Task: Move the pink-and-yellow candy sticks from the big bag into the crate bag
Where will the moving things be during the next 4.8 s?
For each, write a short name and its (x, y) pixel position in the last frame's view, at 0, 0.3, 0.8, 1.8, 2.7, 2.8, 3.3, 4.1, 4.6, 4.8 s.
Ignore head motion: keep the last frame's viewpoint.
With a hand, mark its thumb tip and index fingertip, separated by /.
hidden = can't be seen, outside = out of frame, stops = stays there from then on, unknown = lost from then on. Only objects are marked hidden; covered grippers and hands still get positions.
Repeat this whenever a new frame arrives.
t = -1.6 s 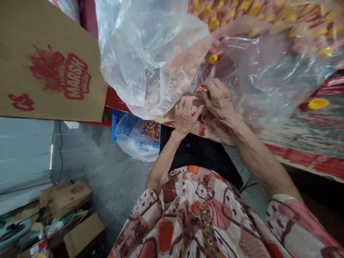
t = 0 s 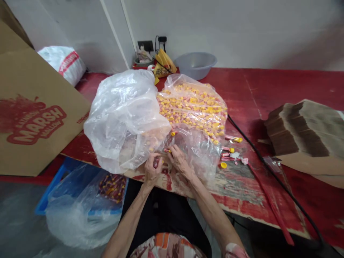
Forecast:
pink-and-yellow candy stick: (156, 162) (158, 161) (158, 162) (157, 165) (156, 165) (154, 166) (141, 169) hidden hidden hidden
pink-and-yellow candy stick: (168, 150) (169, 149) (166, 149) (167, 150) (176, 142) (175, 144) (179, 143) (179, 146) stops
pink-and-yellow candy stick: hidden hidden hidden (161, 159) (166, 154) (166, 154) (166, 154) (166, 154) (163, 148) hidden
right hand: (168, 151)/(165, 153) (167, 150)/(166, 152) (166, 150)/(165, 151) (167, 149)/(165, 148) (179, 142)/(176, 142) (178, 143)/(176, 143) (180, 144)/(178, 143) (177, 146)/(177, 146) (177, 144)/(178, 144) (177, 145)/(178, 144)

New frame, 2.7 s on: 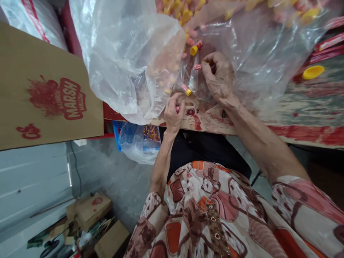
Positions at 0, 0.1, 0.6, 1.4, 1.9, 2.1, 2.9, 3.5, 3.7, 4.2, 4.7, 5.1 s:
pink-and-yellow candy stick: (177, 109) (175, 110) (162, 117) hidden hidden hidden hidden (147, 138) hidden hidden hidden hidden
pink-and-yellow candy stick: (199, 67) (198, 70) (204, 66) (205, 72) (206, 69) (206, 71) (206, 72) (207, 73) (209, 72) (202, 69) (197, 78) (190, 88)
pink-and-yellow candy stick: (187, 90) (187, 90) (187, 90) (187, 90) (178, 84) hidden hidden hidden hidden hidden hidden hidden
left hand: (179, 97)/(174, 90) (183, 101)/(180, 93) (158, 111)/(158, 109) (183, 95)/(185, 82) (177, 89)/(176, 81) (188, 87)/(189, 87) (188, 94)/(188, 95) (145, 133)/(145, 131) (145, 110)/(145, 105) (146, 85)/(146, 83) (166, 95)/(163, 84) unknown
right hand: (204, 64)/(199, 66) (203, 66)/(198, 69) (207, 67)/(203, 67) (200, 73)/(203, 74) (201, 70)/(204, 69) (202, 72)/(204, 68) (206, 72)/(208, 64) (203, 77)/(203, 74) (204, 75)/(208, 62) (199, 74)/(202, 72) (193, 78)/(196, 80) (186, 86)/(193, 86)

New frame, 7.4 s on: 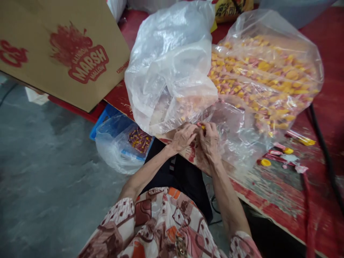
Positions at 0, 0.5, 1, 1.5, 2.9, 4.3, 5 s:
left hand: (194, 131)/(197, 128) (185, 130)/(186, 130) (155, 133)/(158, 134) (163, 104)/(164, 101) (187, 130)/(194, 123) (193, 129)/(192, 129) (192, 130)/(192, 132)
right hand: (202, 127)/(200, 124) (203, 128)/(204, 120) (205, 128)/(205, 125) (205, 128)/(204, 126) (197, 126)/(195, 126) (214, 121)/(211, 130) (221, 96)/(220, 95)

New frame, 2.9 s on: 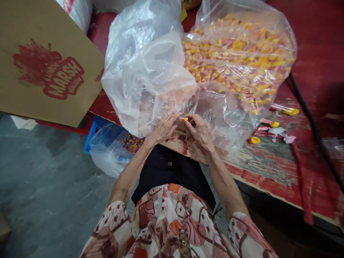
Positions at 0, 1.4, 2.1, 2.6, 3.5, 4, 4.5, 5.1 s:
pink-and-yellow candy stick: hidden hidden hidden hidden (178, 126) (187, 125) (190, 116) (191, 116)
pink-and-yellow candy stick: hidden hidden hidden (210, 105) (202, 110) (202, 108) (217, 106) (197, 106)
left hand: (176, 125)/(181, 117) (182, 123)/(181, 124) (180, 124)/(181, 126) (154, 89)/(151, 89) (181, 110)/(180, 111) (191, 110)/(191, 109) (191, 106)/(196, 103) (188, 105)/(189, 106)
right hand: (184, 119)/(183, 120) (199, 111)/(199, 120) (203, 84)/(202, 83) (203, 104)/(206, 106) (204, 105)/(202, 112) (206, 105)/(204, 110) (218, 105)/(210, 108) (203, 103)/(199, 110)

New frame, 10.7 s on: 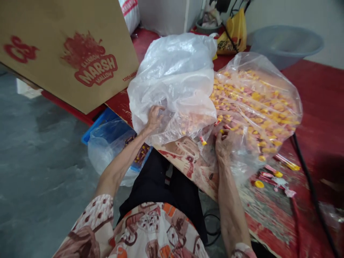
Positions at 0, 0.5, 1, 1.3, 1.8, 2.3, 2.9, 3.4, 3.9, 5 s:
pink-and-yellow candy stick: (223, 132) (231, 141) (224, 142) (229, 142) (221, 141) (199, 143) (201, 142) (195, 143) (190, 144) hidden
left hand: (163, 113)/(163, 110) (163, 114)/(163, 112) (164, 120)/(168, 112) (180, 125)/(180, 116) (204, 150)/(196, 144) (200, 141)/(193, 140) (201, 142)/(194, 141) (191, 147)/(194, 148) (190, 146)/(196, 139) (201, 150)/(202, 149)
right hand: (219, 132)/(221, 132) (224, 142)/(225, 141) (222, 138)/(218, 141) (225, 140)/(219, 140) (219, 138)/(217, 142) (202, 140)/(199, 142) (207, 139)/(202, 141) (218, 138)/(210, 142) (224, 135)/(214, 141) (215, 138)/(211, 141)

